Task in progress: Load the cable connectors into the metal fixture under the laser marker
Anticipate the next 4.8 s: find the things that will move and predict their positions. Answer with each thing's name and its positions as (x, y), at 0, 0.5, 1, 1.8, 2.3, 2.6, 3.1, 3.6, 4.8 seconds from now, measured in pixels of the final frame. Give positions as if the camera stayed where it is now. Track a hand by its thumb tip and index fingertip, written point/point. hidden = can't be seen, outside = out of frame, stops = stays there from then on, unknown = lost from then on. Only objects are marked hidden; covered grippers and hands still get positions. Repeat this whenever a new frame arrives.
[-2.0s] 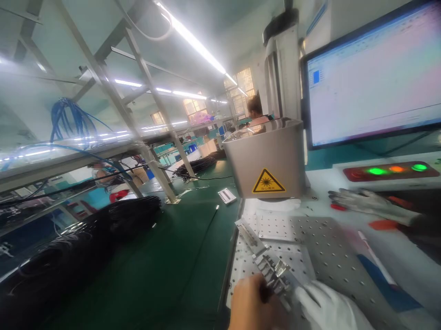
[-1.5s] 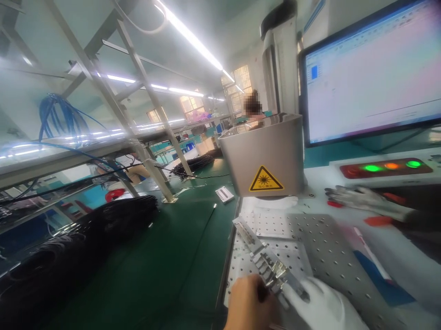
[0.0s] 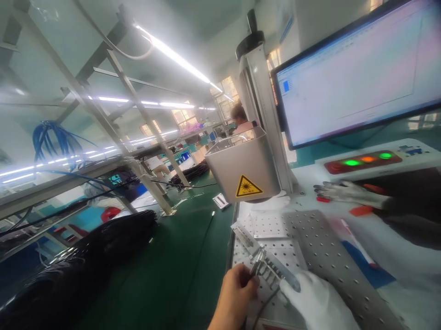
flat metal strip: (290, 279) (289, 278) (287, 274) (285, 277) (286, 279) (286, 275) (279, 272) stops
left hand: (255, 278)/(251, 284) (260, 291)/(255, 295) (261, 294)/(256, 295) (262, 288)/(266, 296) (264, 290)/(270, 291) (266, 290)/(272, 290) (248, 277)/(249, 288) (255, 282)/(252, 295) (260, 284)/(264, 293)
right hand: (291, 276)/(292, 283) (291, 276)/(291, 275) (300, 288)/(279, 282) (285, 275)/(280, 269) (285, 274)/(279, 268) (284, 272)/(280, 265) (283, 270)/(275, 267) (284, 270)/(277, 267) (280, 272)/(278, 266)

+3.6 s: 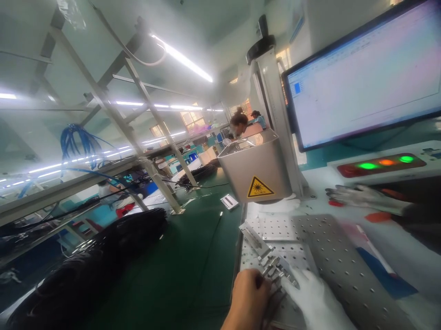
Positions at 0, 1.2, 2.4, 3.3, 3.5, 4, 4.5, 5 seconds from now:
flat metal strip: (289, 276) (290, 276) (286, 262) (287, 270) (286, 271) (290, 273) (291, 275) (288, 271)
left hand: (264, 282)/(261, 295) (269, 284)/(272, 294) (269, 284)/(266, 290) (262, 282)/(259, 280) (262, 277)/(261, 280) (273, 286)/(266, 290) (273, 287)/(270, 291) (263, 282)/(264, 285)
right hand: (293, 273)/(286, 269) (290, 275)/(287, 269) (283, 270)/(279, 271) (288, 269)/(284, 264) stops

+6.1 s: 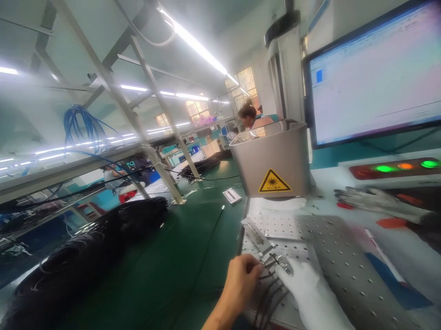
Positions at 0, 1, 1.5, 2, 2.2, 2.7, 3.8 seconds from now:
left hand: (258, 269)/(260, 276) (256, 269)/(257, 277) (259, 272)/(259, 278) (248, 268)/(252, 265) (254, 266)/(259, 266) (264, 269)/(268, 272) (258, 267)/(260, 268)
right hand: (284, 264)/(285, 258) (290, 273)/(279, 266) (291, 275)/(273, 268) (278, 258)/(277, 253) (279, 260)/(277, 254) (281, 262)/(277, 257) (288, 267)/(272, 267)

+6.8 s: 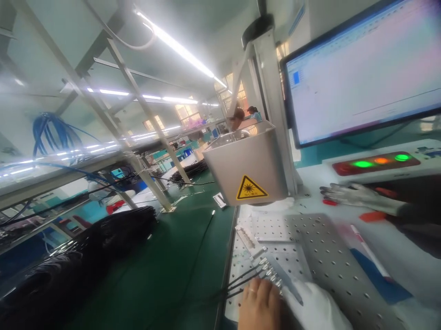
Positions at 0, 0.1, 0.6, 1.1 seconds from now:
flat metal strip: (285, 280) (286, 280) (276, 242) (276, 242)
left hand: (273, 298)/(276, 290) (281, 299)/(281, 289) (268, 296)/(276, 290) (253, 301)/(260, 299)
right hand: (295, 287)/(291, 288) (293, 289)/(287, 285) (282, 258)/(283, 262) (275, 257)/(275, 263)

